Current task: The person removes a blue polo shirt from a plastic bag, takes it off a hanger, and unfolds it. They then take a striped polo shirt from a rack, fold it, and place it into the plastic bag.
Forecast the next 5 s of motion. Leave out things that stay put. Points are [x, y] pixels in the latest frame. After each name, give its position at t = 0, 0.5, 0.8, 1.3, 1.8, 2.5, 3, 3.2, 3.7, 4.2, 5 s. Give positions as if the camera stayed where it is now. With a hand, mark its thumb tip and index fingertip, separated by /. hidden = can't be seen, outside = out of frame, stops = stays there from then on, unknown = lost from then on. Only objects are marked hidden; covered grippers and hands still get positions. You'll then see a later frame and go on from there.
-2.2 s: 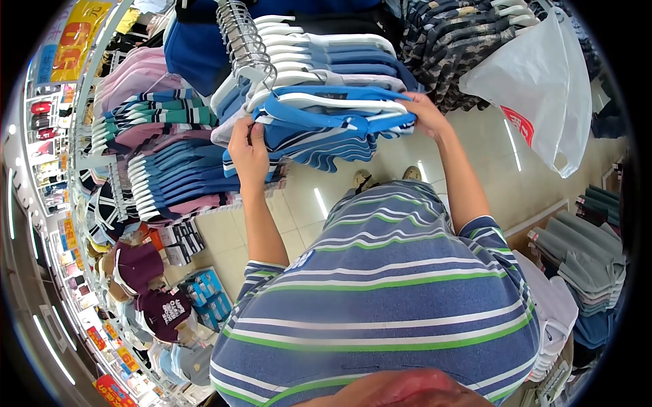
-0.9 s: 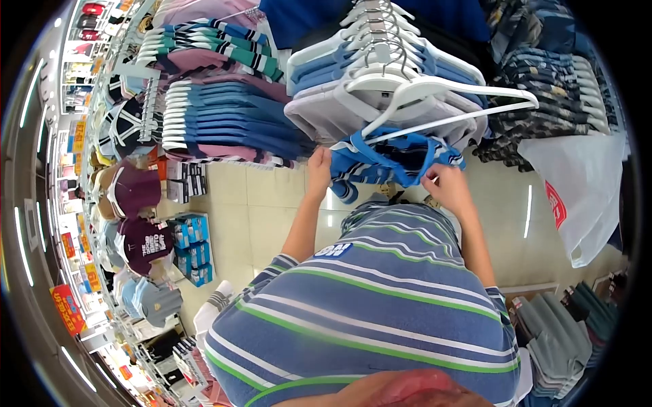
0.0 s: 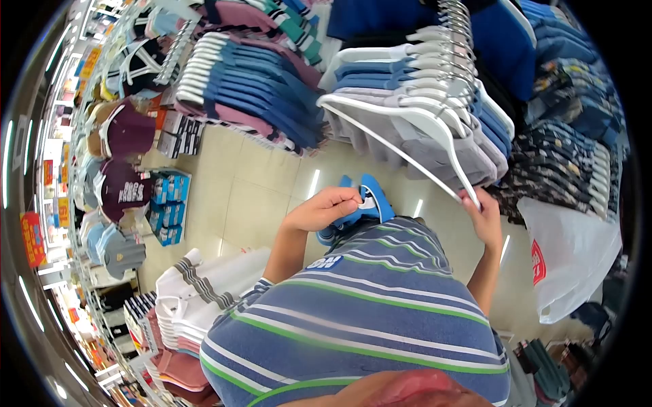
blue striped polo shirt: [365, 201] [364, 206] [357, 209] [324, 208] [335, 193] [409, 188] [404, 219] [399, 220] [411, 178] [416, 184] [432, 198]
white plastic hanger: [407, 132] [360, 134] [233, 126] [196, 116] [216, 114] stops
left hand: [356, 204]/[356, 211] [362, 210]/[361, 218] [350, 216]/[348, 224] [315, 213]/[318, 222] [317, 186]/[319, 194] [364, 184]/[367, 160] [358, 219]/[361, 214] [376, 233]/[370, 230] [418, 179]/[417, 187] [415, 208]/[420, 197] [429, 196]/[428, 188]
right hand: [466, 202]/[465, 197] [462, 203]/[454, 206] [284, 139]/[287, 146] [217, 117]/[226, 119] [341, 189]/[333, 170] [462, 197]/[465, 179] [433, 264]/[434, 248] [433, 256]/[432, 244] [419, 197]/[424, 192] [411, 198]/[426, 180] [434, 200]/[451, 181]

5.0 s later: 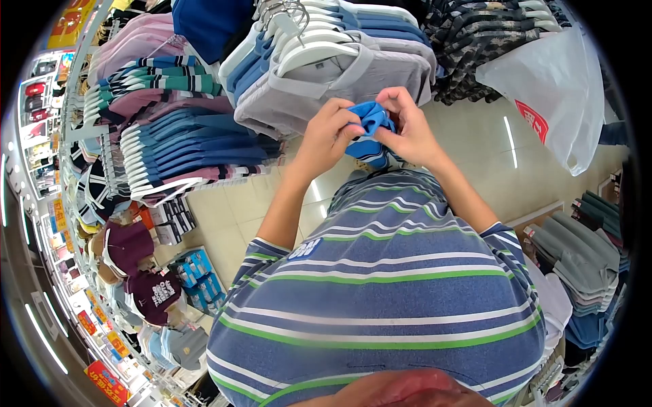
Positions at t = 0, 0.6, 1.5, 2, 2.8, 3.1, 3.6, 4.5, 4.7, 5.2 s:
blue striped polo shirt: [369, 130] [365, 138] [357, 142] [359, 140] [354, 148] [385, 182] [379, 180] [370, 223] [363, 196] [355, 167]
left hand: [363, 130]/[358, 124] [362, 139]/[356, 125] [358, 143]/[353, 127] [333, 140]/[332, 122] [307, 169]/[307, 148] [309, 256]/[332, 248] [417, 237]/[428, 185] [407, 190]/[407, 159] [394, 163]/[401, 153] [383, 175]/[394, 158]
right hand: [374, 130]/[376, 102] [367, 133]/[365, 122] [369, 151]/[372, 140] [404, 141]/[399, 127] [418, 134]/[412, 127] [438, 156]/[440, 153] [443, 179]/[441, 172] [400, 190]/[379, 167] [429, 231]/[380, 190] [385, 178]/[388, 171]

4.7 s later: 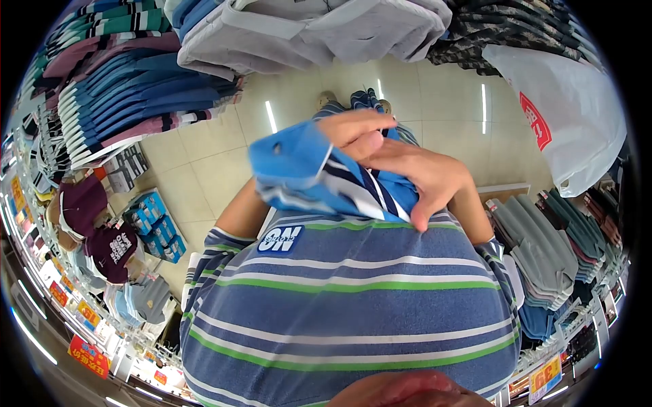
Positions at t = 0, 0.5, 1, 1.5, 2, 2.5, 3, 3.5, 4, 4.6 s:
blue striped polo shirt: [336, 178] [328, 135] [413, 186] [368, 158] [359, 162] [355, 166] [356, 138] [354, 137] [350, 139] [346, 140]
left hand: [381, 144]/[389, 126] [361, 147]/[378, 127] [372, 201]/[403, 183] [368, 205]/[393, 192] [363, 202]/[386, 192] [322, 175]/[338, 167] [316, 118]/[330, 114] [322, 136]/[326, 121] [320, 129]/[326, 103] [342, 149]/[349, 145]
right hand: [413, 239]/[358, 172] [367, 160]/[372, 153] [538, 146]/[540, 92] [381, 118]/[377, 110] [341, 128]/[331, 113] [328, 142]/[323, 130] [358, 133]/[349, 127] [405, 135]/[382, 132] [374, 143]/[387, 136] [374, 142]/[384, 127]

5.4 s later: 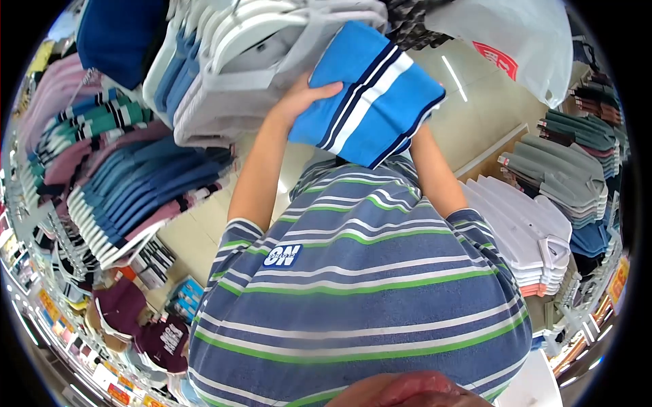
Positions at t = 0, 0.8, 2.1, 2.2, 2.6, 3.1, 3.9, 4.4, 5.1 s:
blue striped polo shirt: [367, 97] [503, 98] [549, 37] [543, 44] hidden hidden hidden hidden hidden
white plastic bag with red logo: [514, 43] [514, 43] [535, 34] [541, 56] [473, 67] [461, 85] [456, 93] [383, 108] [285, 174]
left hand: [338, 85]/[337, 74] [496, 79]/[485, 68] unknown
right hand: [438, 86]/[389, 69] [504, 122]/[503, 97] [547, 79]/[556, 63] [542, 85]/[547, 68] [490, 78]/[480, 71] [478, 112]/[467, 100] [452, 147]/[442, 131] [444, 126]/[431, 116] unknown

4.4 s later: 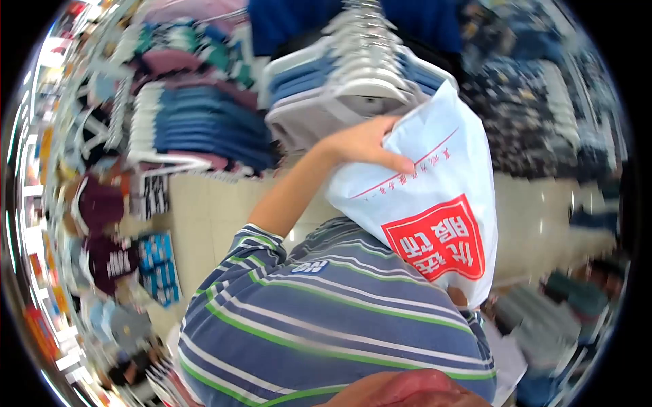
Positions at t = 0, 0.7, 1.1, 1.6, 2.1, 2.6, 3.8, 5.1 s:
white plastic bag with red logo: [426, 198] [332, 200] [242, 193] [228, 205] [210, 192] [206, 226] [205, 217] [153, 201]
left hand: [412, 174]/[423, 133] [262, 240]/[254, 222] [210, 251]/[208, 234] [187, 257]/[189, 243] [191, 251]/[190, 238] [183, 263]/[180, 250] [179, 252]/[182, 239] [163, 248]/[163, 235]

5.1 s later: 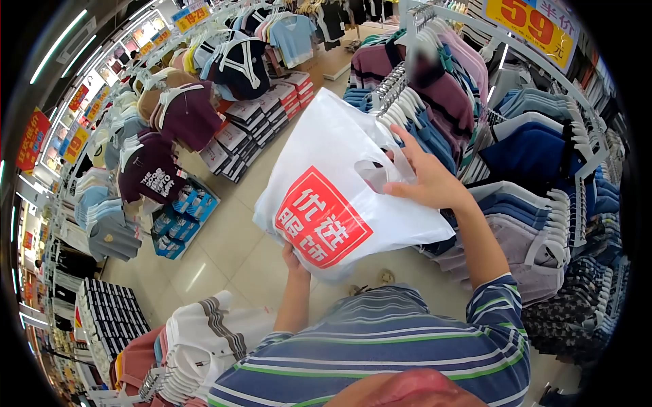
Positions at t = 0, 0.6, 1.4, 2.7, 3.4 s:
white plastic bag with red logo: [341, 188] [352, 174] [371, 154] [367, 166] [367, 143]
left hand: [288, 235]/[299, 222] [297, 223]/[304, 210] [322, 200]/[335, 190] [334, 206]/[341, 206] [339, 85]/[346, 88]
right hand: [392, 190]/[396, 128] [397, 157]/[394, 129] [402, 105]/[395, 82] [416, 153]/[417, 107] [430, 139]/[433, 144]

